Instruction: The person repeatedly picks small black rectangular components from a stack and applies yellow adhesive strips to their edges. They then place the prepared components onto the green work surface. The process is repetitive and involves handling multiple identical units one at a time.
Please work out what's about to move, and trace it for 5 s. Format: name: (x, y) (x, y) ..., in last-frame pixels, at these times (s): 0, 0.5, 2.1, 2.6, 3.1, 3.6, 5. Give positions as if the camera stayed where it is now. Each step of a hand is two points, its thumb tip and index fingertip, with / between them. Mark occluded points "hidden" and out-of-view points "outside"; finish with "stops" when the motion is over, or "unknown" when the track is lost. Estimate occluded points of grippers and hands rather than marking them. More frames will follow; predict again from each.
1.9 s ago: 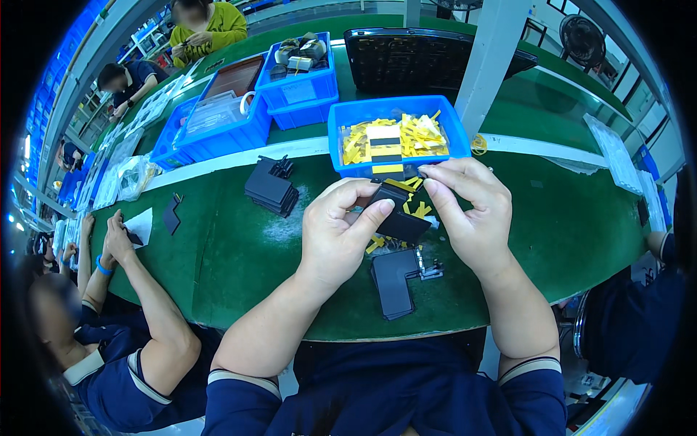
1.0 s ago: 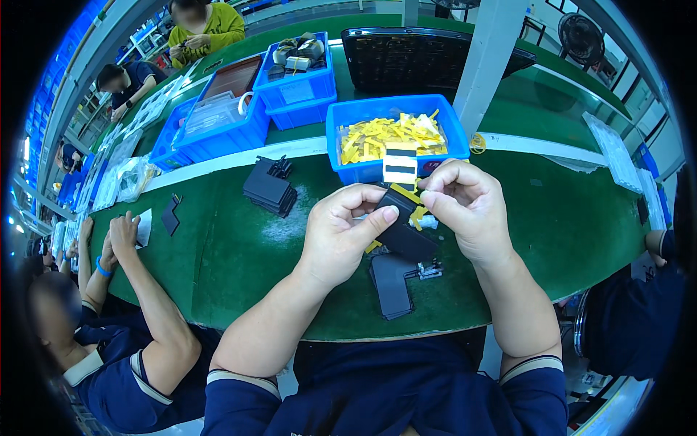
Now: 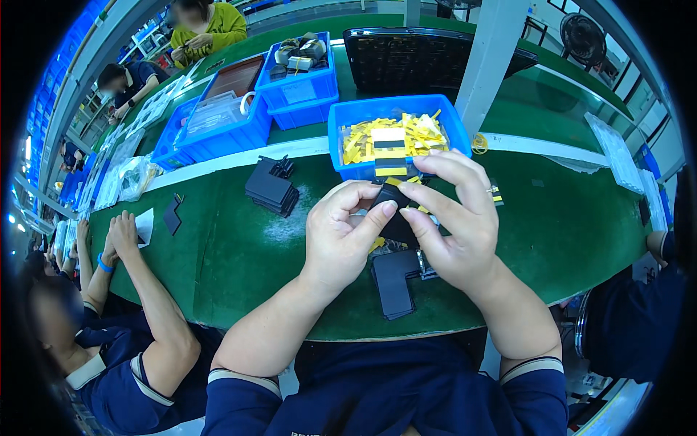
black L-shaped component: (397, 218) (401, 220) (378, 241) (312, 207) (269, 184) stops
black L-shaped component: (392, 279) (392, 279) (392, 279) (392, 279) (392, 279) (392, 279) (403, 245)
sheet of yellow and black adhesive strips: (390, 156) (409, 173) (417, 185) (423, 180) (441, 180) (444, 171) (430, 193)
left hand: (391, 208)/(384, 197) (402, 220)/(398, 205) (380, 198)/(381, 179) (260, 154)/(244, 141) (386, 209)/(383, 190) (400, 267)/(387, 225) (400, 220)/(404, 212)
right hand: (410, 212)/(410, 189) (414, 214)/(419, 205) (407, 207)/(407, 174) (411, 198)/(413, 185) (435, 176)/(433, 163) (430, 180)/(426, 162) (420, 200)/(422, 191)

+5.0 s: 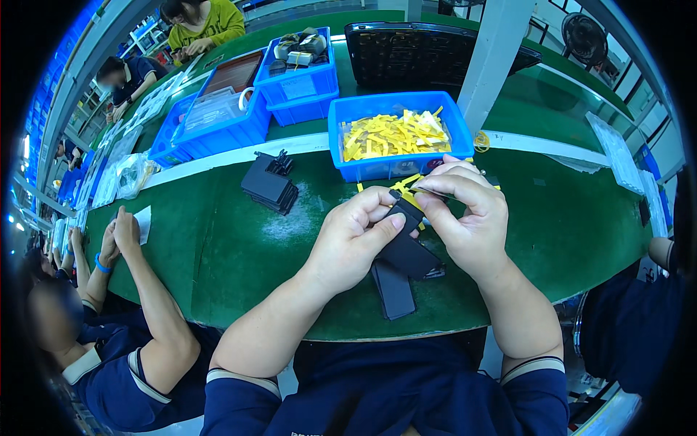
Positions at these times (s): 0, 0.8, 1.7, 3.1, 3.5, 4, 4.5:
black L-shaped component: (404, 242) (405, 235) (403, 220) (410, 231) (409, 230) (404, 217) (408, 224)
sheet of yellow and black adhesive strips: (431, 190) (420, 194) (401, 166) (415, 180) (411, 175) (406, 172) (425, 179)
left hand: (400, 216)/(405, 209) (396, 215)/(397, 207) (390, 205)/(384, 194) (394, 211)/(392, 200) (391, 209)/(393, 195) (394, 208)/(383, 195) (409, 225)/(405, 208)
right hand: (422, 196)/(424, 187) (422, 209)/(421, 189) (449, 179)/(453, 162) (433, 197)/(439, 198) (429, 200)/(422, 182) (413, 208)/(419, 187) (419, 216)/(424, 208)

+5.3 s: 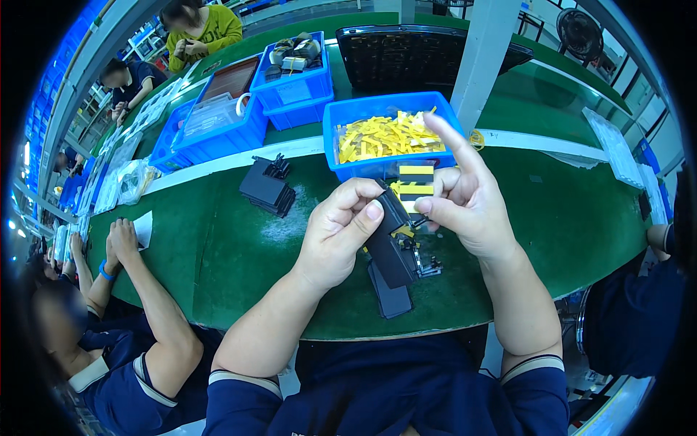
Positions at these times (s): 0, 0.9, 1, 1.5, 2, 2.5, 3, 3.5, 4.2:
black L-shaped component: (391, 242) (359, 229) (317, 188) (288, 183) (262, 180) (262, 180) (262, 180) hidden hidden
black L-shaped component: (392, 295) (392, 295) (392, 295) (392, 295) (392, 295) (392, 295) (402, 233) (407, 239) (407, 240)
sheet of yellow and black adhesive strips: (414, 185) (406, 191) (403, 189) (413, 182) (413, 180) (412, 177) (434, 180) (428, 185) (426, 187)
left hand: (378, 209)/(385, 198) (353, 181)/(355, 164) (301, 152)/(301, 136) (322, 171)/(314, 157) (363, 201)/(358, 191) (405, 306)/(403, 243) (392, 211)/(391, 203) (400, 220)/(401, 210) (397, 221)/(399, 207)
right hand: (420, 204)/(421, 130) (404, 207)/(403, 178) (406, 209)/(406, 164) (403, 197)/(402, 187) (412, 191)/(420, 140) (406, 195)/(401, 170) (418, 195)/(420, 176) stops

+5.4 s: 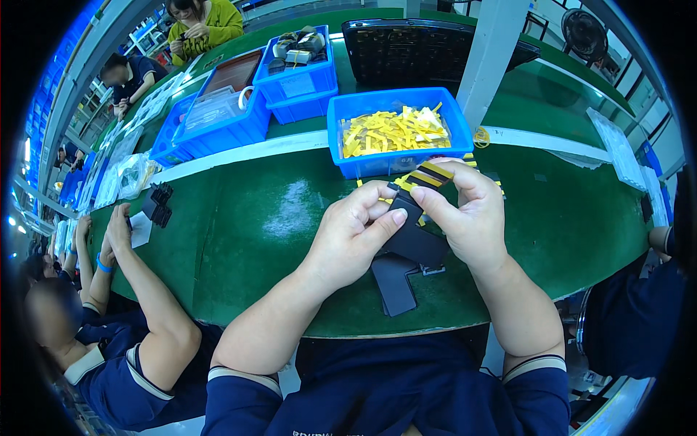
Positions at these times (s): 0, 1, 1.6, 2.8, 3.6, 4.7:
black L-shaped component: (411, 234) (405, 227) (409, 220) (407, 215) (410, 227) (409, 221)
sheet of yellow and black adhesive strips: (426, 178) (420, 180) (407, 176) (401, 172) (407, 178) (410, 194)
left hand: (403, 214)/(395, 206) (390, 204)/(394, 198) (395, 209)/(395, 195) (388, 203)/(384, 191) (393, 205)/(397, 195) (403, 220)/(397, 205)
right hand: (415, 194)/(421, 171) (428, 198)/(430, 174) (426, 188)/(423, 182) (429, 176)/(430, 176) (430, 188)/(422, 175) (418, 206)/(422, 200)

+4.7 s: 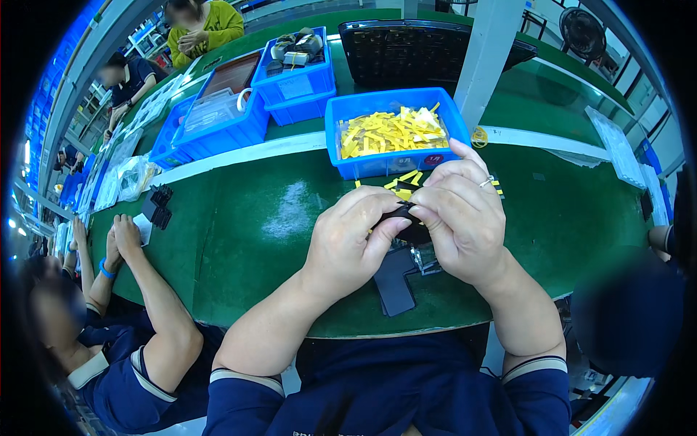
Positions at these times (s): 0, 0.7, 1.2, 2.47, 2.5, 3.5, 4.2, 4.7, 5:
black L-shaped component: (406, 222) (388, 215) hidden (271, 193) stops
black L-shaped component: (392, 278) (392, 278) (392, 278) (392, 278) (392, 278) (403, 236) (400, 230) (392, 236) (406, 226)
sheet of yellow and black adhesive strips: (407, 195) (423, 170) (412, 181) (420, 172) (419, 172) (411, 188) (416, 190) (411, 190) (409, 188)
left hand: (401, 221)/(395, 206) (373, 195)/(374, 188) (317, 165)/(304, 151) (411, 300)/(404, 240) (411, 296)/(404, 240) (399, 212)/(399, 199) (391, 214)/(392, 195) (391, 216)/(396, 207) (393, 207)/(392, 194)
right hand: (415, 207)/(420, 201) (419, 180)/(415, 178) (411, 187)/(406, 179) (420, 180)/(418, 166) (421, 180)/(419, 166) (418, 195)/(415, 182) (414, 203)/(408, 181) (431, 192)/(434, 181) (420, 199)/(418, 194)

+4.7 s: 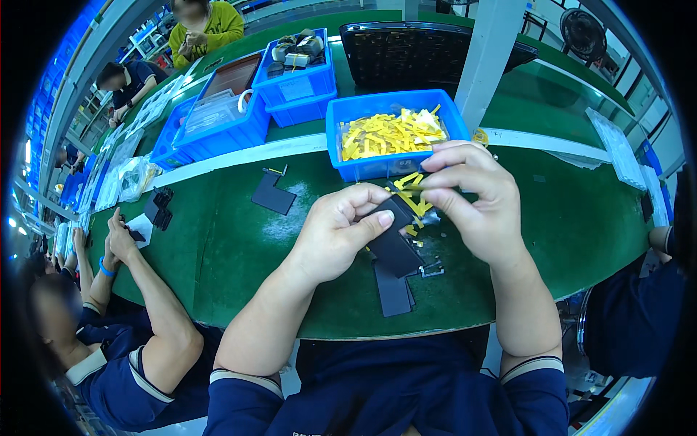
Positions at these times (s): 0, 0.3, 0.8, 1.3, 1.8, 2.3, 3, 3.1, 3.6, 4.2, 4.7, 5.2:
black L-shaped component: (392, 238) (405, 228) (403, 219) (400, 217) (401, 217) (405, 230) (400, 220) (400, 217) (400, 222) (402, 224) stops
sheet of yellow and black adhesive strips: (411, 192) (408, 190) (402, 182) (397, 181) (398, 182) (401, 183) (403, 184) (400, 184) (404, 185) stops
left hand: (390, 218)/(395, 209) (393, 209)/(392, 196) (390, 208)/(385, 192) (388, 207)/(380, 190) (388, 207)/(383, 192) (390, 206)/(394, 191) (389, 207)/(384, 193) (393, 207)/(384, 194) (395, 211)/(386, 197) stops
right hand: (431, 194)/(434, 183) (419, 201)/(418, 196) (434, 182)/(433, 164) (428, 178)/(420, 171) (424, 181)/(424, 181) (430, 181)/(415, 170) (419, 197)/(424, 178) (419, 195)/(425, 185) (420, 195)/(423, 192) (417, 196)/(425, 185) (416, 200)/(420, 190) (419, 203)/(420, 186)

